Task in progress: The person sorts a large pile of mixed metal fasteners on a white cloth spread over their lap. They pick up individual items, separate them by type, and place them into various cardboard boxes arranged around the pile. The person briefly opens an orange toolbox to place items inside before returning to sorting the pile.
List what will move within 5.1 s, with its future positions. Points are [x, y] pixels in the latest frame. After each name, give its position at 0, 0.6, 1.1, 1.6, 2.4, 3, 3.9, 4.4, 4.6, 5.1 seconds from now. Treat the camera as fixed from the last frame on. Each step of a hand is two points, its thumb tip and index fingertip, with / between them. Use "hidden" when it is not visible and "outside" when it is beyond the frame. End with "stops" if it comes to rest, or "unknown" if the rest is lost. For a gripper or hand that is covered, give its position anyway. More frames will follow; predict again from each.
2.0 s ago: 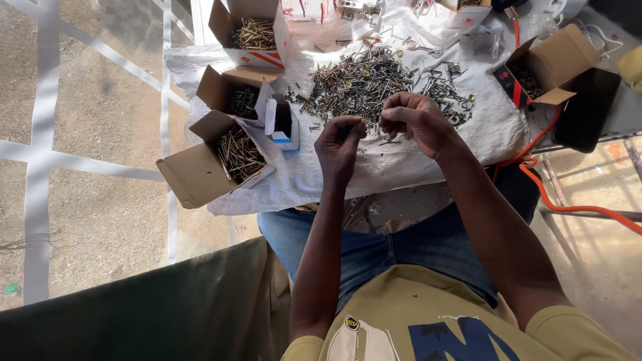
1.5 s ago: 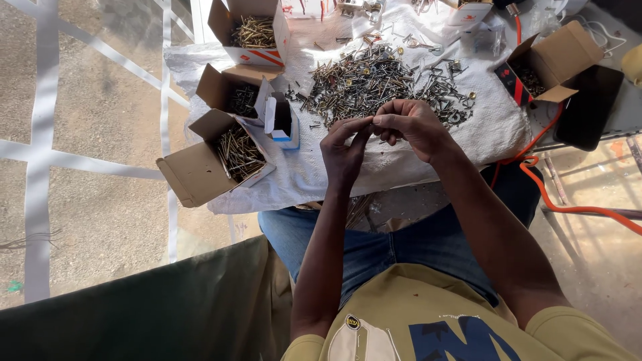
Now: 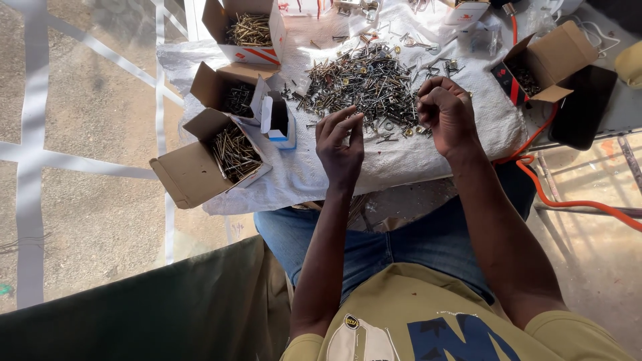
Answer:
thin metal fasteners with yellow collar: hidden hidden hidden hidden hidden hidden [411, 114] [414, 124] [412, 125] [410, 130]
left hand: [360, 117]/[363, 115] [368, 109]/[366, 105] [381, 106]/[376, 102] [387, 87]/[379, 86] [373, 64]/[370, 54] [380, 79]/[376, 76] [407, 108]/[413, 101] [416, 123]/[419, 111] [411, 123]/[414, 112] [405, 123]/[407, 117]
right hand: [424, 97]/[423, 93] [461, 99]/[448, 117] [457, 101]/[447, 128] [448, 104]/[444, 126] [444, 106]/[442, 123] [443, 109]/[443, 127] [424, 126]/[427, 115] [414, 136]/[419, 124] stops

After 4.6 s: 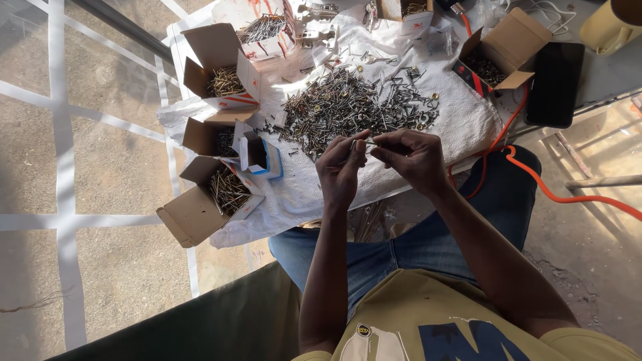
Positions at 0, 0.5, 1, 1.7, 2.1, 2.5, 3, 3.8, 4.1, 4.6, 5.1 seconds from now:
thin metal fasteners with yellow collar: [367, 142] [367, 146] [366, 150] [363, 151] [363, 152] [367, 152] [359, 150] [365, 150] [360, 149] stops
left hand: [362, 142]/[364, 131] [360, 141]/[363, 135] [355, 147]/[366, 142] [356, 147]/[367, 145] [353, 150]/[365, 143] [356, 152]/[369, 142] [348, 151]/[361, 143] [356, 150]/[367, 146] [354, 149]/[360, 144] [356, 154]/[361, 146] [362, 157]/[361, 147]
right hand: [372, 152]/[375, 142] [372, 150]/[375, 141] [364, 156]/[367, 137] [360, 153]/[362, 145] [360, 165]/[358, 163] [364, 163]/[367, 163] [382, 146]/[386, 145] [388, 134]/[394, 131] [375, 142]/[382, 138] [380, 145]/[383, 139] [380, 149]/[385, 147]

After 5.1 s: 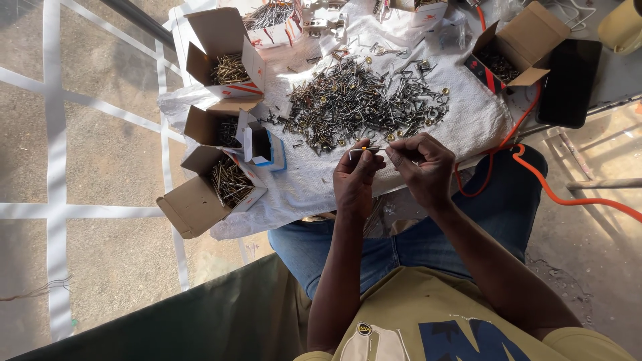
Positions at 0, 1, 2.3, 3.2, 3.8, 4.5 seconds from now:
thin metal fasteners with yellow collar: [365, 149] [369, 155] [448, 105] [556, 29] [542, 45] [459, 108]
left hand: [368, 153]/[367, 143] [383, 159]/[381, 152] [458, 108]/[460, 110] [568, 35]/[565, 43] [552, 53]/[551, 57] [473, 113]/[473, 119]
right hand: [389, 145]/[394, 144] [397, 138]/[393, 136] outside outside outside outside

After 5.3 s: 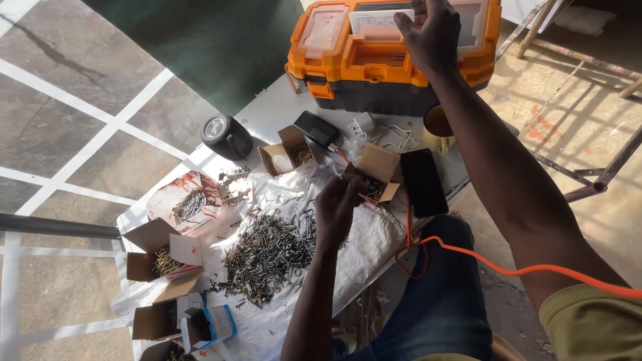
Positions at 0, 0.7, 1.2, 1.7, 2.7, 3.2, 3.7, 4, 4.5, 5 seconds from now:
handful of small brass washers: hidden hidden hidden hidden hidden hidden hidden hidden [277, 236] [292, 257]
left hand: [358, 182]/[362, 183] [372, 123]/[379, 125] [323, 283]/[327, 277] [267, 319]/[271, 312] [261, 271]/[262, 264] [267, 298]/[264, 297] [274, 295]/[266, 289] [275, 292]/[270, 289] [270, 297]/[269, 296] [266, 300]/[258, 299]
right hand: [395, 14]/[411, 5] [394, 20]/[409, 26] unknown

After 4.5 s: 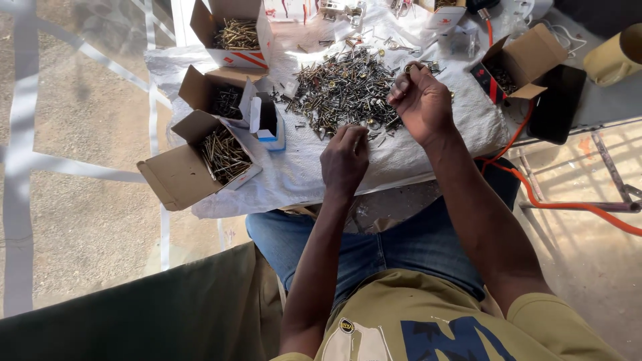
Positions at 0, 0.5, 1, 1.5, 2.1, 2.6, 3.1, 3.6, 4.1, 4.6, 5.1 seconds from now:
handful of small brass washers: [411, 72] [412, 106] hidden hidden hidden [381, 121] [364, 143] [449, 116] [459, 108] [471, 98] hidden
left hand: [364, 135]/[366, 133] [361, 134]/[361, 127] [335, 130]/[322, 126] [328, 133]/[315, 128] [327, 133]/[314, 130] [327, 135]/[315, 133] [360, 143]/[351, 140] [337, 138]/[330, 126] [334, 134]/[333, 135] [331, 134]/[326, 130] [329, 136]/[325, 132]
right hand: [411, 68]/[412, 72] [416, 78]/[410, 85] [369, 120]/[369, 116] [377, 87]/[378, 102] [347, 126]/[345, 122] [369, 93]/[369, 105] [355, 109]/[348, 126] [449, 93]/[445, 109] [451, 100]/[451, 96] [475, 68]/[467, 78] [431, 66]/[435, 69]

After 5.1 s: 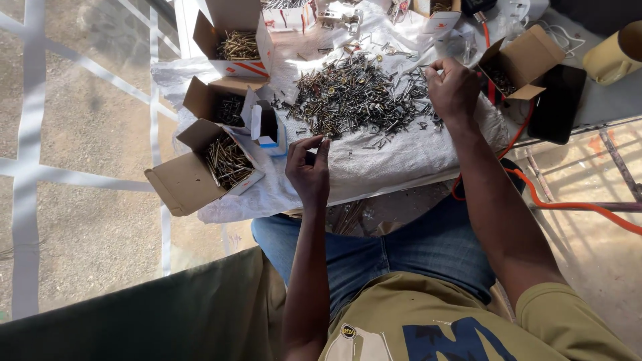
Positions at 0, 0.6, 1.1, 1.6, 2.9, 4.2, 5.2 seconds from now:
handful of small brass washers: hidden hidden [443, 98] hidden [422, 124] [420, 118] hidden
left hand: [326, 141]/[322, 137] [325, 141]/[321, 138] [326, 142]/[322, 138] [327, 142]/[323, 139] [311, 121]/[311, 118] [348, 104]/[346, 103] [375, 106]/[372, 110]
right hand: [427, 70]/[431, 72] [424, 71]/[436, 75] [432, 65]/[436, 71] [417, 82]/[420, 79] [429, 87]/[418, 112] [421, 86]/[411, 108] [396, 97]/[388, 106]

